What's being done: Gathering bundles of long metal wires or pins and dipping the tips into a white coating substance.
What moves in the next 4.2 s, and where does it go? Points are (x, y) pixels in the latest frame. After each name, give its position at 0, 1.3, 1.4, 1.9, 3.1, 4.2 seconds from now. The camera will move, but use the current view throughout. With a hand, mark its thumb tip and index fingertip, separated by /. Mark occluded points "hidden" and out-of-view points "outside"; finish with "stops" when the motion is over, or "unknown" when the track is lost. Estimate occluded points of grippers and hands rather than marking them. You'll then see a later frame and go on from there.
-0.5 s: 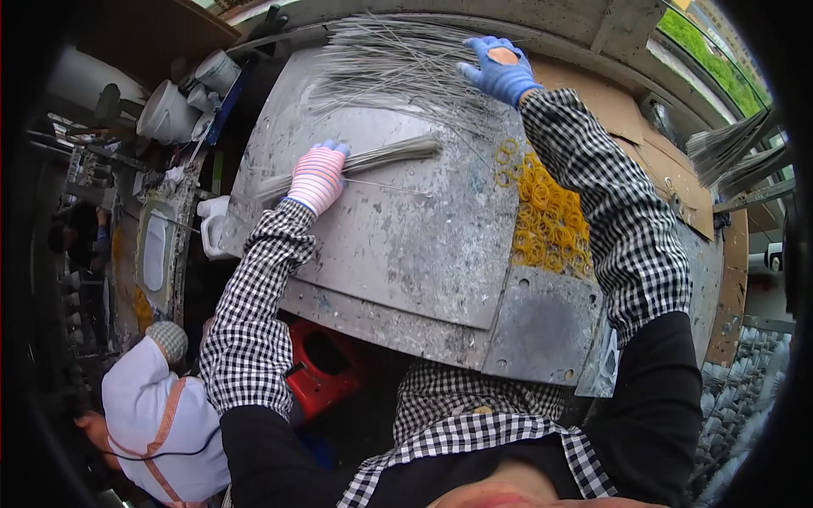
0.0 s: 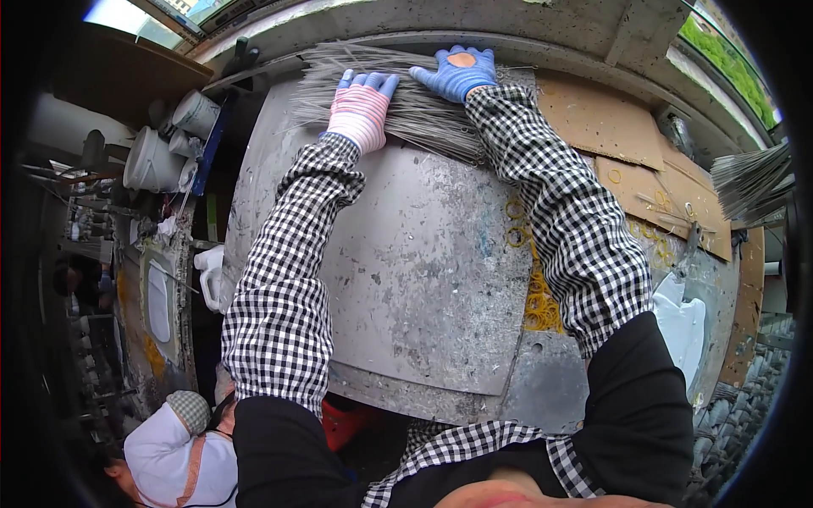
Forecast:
loose pile of long metal wires: (400, 95) (308, 310) (308, 311) (304, 322) (307, 265) (307, 265)
bundle of long metal wires: hidden hidden hidden hidden (354, 325) (349, 420)
left hand: (374, 125)/(396, 75) (350, 311)/(345, 280) (352, 316)/(347, 286) (353, 336)/(337, 294) (353, 345)/(348, 297) (374, 457)/(369, 428)
right hand: (413, 71)/(444, 58) (344, 257)/(330, 206) (343, 252)/(327, 206) (340, 232)/(308, 203) (337, 283)/(330, 274) (398, 354)/(386, 261)

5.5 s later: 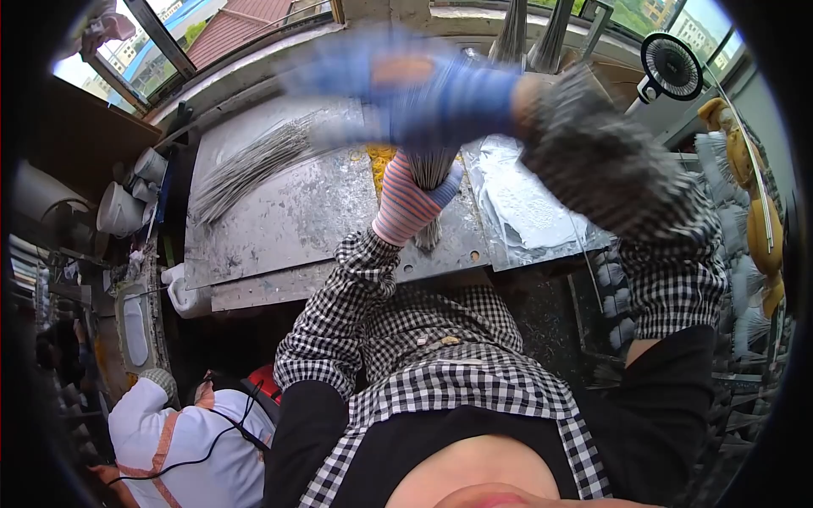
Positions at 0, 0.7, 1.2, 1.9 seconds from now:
bundle of long metal wires: (429, 171) (420, 175) (326, 209) (306, 339)
left hand: (453, 167)/(447, 155) (445, 173)/(437, 160) (337, 199)/(335, 196) (260, 348)/(265, 345)
right hand: (327, 165)/(290, 84) (305, 216)/(278, 160) (363, 126)/(331, 93) (387, 313)/(381, 306)

